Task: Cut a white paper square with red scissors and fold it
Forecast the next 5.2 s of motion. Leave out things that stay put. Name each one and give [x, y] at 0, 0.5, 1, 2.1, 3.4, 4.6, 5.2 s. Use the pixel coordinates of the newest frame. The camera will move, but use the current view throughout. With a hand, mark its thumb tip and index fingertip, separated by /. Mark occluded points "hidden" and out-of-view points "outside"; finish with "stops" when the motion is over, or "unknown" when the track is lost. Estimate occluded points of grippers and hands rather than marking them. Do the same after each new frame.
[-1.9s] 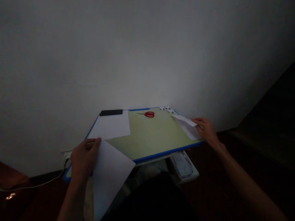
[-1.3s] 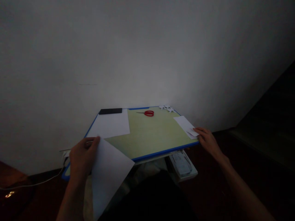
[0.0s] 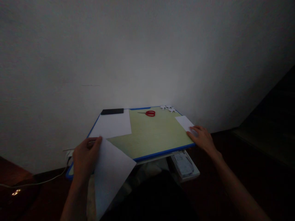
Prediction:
white paper square: [108, 174] [108, 175] [123, 151] [133, 113] [133, 114] [137, 119] [136, 122]
white paper strip: [187, 125] [187, 126] [192, 129] stops
left hand: [102, 139]/[100, 141] [102, 138]/[101, 141] [122, 115]/[121, 118] [133, 130]/[121, 107] unknown
right hand: [188, 132]/[189, 129] [189, 132]/[190, 129] [144, 138]/[142, 134] [137, 116]/[137, 114] [142, 112]/[141, 110] [144, 111]/[143, 109] [144, 114]/[142, 111]

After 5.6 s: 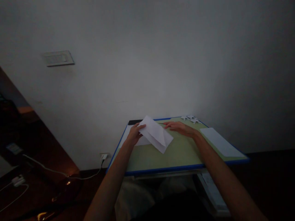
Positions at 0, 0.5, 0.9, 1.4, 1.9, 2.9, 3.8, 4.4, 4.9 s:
white paper square: [155, 134] [167, 142] [170, 162] [173, 167] [173, 170] [173, 168] [172, 168] [156, 162] [154, 161]
left hand: [145, 122]/[145, 122] [157, 127]/[154, 127] [163, 143]/[163, 145] [162, 146]/[162, 147] [163, 147]/[162, 146] [159, 145]/[161, 149] [169, 154]/[171, 157] [137, 142]/[138, 144] [130, 143]/[132, 146]
right hand: [169, 127]/[166, 125] [167, 134]/[166, 125] [171, 145]/[171, 136] [173, 147]/[175, 137] [172, 149]/[174, 139] [171, 152]/[175, 139] [176, 174]/[181, 180] [163, 168]/[164, 162] [166, 160]/[168, 159]

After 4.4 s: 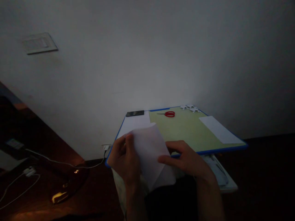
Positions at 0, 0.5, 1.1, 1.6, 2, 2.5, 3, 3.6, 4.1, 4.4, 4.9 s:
white paper square: [150, 153] [148, 152] [164, 164] [165, 165] [165, 166] [165, 166] [166, 170] [167, 168] [171, 174] [169, 172] [169, 171]
left hand: [129, 134]/[130, 136] [121, 135]/[124, 138] [153, 142]/[152, 143] [150, 142]/[150, 144] [151, 141]/[151, 146] [151, 140]/[150, 147] [152, 142]/[151, 148] [151, 142]/[152, 147] [158, 147]/[155, 148] [155, 146]/[155, 145] [154, 144]/[153, 149]
right hand: [157, 159]/[159, 153] [161, 151]/[163, 150] [171, 143]/[175, 135] [171, 143]/[175, 135] [172, 144]/[175, 135] [173, 145]/[175, 136] [174, 145]/[177, 137] [175, 146]/[182, 138] [177, 146]/[182, 138] stops

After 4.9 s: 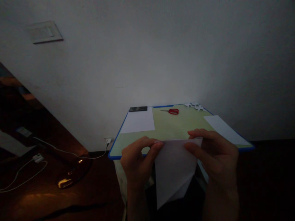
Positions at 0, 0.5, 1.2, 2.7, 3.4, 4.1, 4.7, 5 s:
white paper square: [175, 169] [170, 167] [178, 171] [178, 172] [179, 173] [179, 174] [172, 160] [172, 156]
left hand: [161, 141]/[159, 146] [173, 146]/[168, 151] [177, 149]/[176, 153] [177, 146]/[178, 151] [176, 146]/[177, 152] [175, 146]/[177, 151] [158, 139]/[159, 140] [157, 137]/[158, 138]
right hand: [185, 144]/[191, 136] [179, 154]/[181, 141] [182, 149]/[185, 152] [180, 148]/[184, 152] [180, 147]/[185, 152] [180, 147]/[186, 152] [187, 146]/[191, 148] [191, 141]/[193, 135]

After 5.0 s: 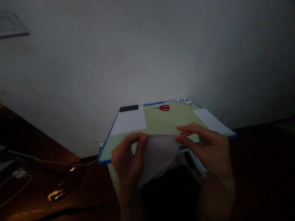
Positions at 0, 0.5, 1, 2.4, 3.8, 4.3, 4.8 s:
white paper square: [158, 155] [160, 158] [160, 150] [162, 164] [164, 166] [163, 165] [162, 156]
left hand: [143, 137]/[144, 138] [144, 136]/[145, 139] [144, 134]/[143, 135] [157, 140]/[158, 146] [162, 140]/[162, 144] [159, 140]/[162, 143] [146, 136]/[147, 136]
right hand: [176, 137]/[177, 131] [177, 136]/[177, 125] [176, 131]/[177, 123] [164, 148]/[163, 143] [165, 144]/[164, 146] [165, 142]/[166, 145] [174, 137]/[179, 137]

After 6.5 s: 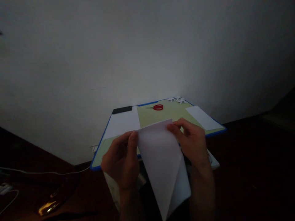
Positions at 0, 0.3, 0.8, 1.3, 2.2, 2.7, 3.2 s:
white paper square: [164, 163] [158, 157] [159, 155] [172, 121] [151, 147] [157, 147] [158, 151]
left hand: [134, 133]/[132, 134] [131, 132]/[129, 133] [129, 131]/[128, 132] [155, 146]/[153, 143] [141, 143]/[136, 140] [147, 140]/[144, 138] [148, 140]/[143, 138]
right hand: [167, 125]/[168, 131] [161, 137]/[168, 139] [163, 128]/[164, 136] [188, 112]/[184, 122] [155, 139]/[156, 139] [160, 127]/[160, 128] [160, 126]/[160, 128]

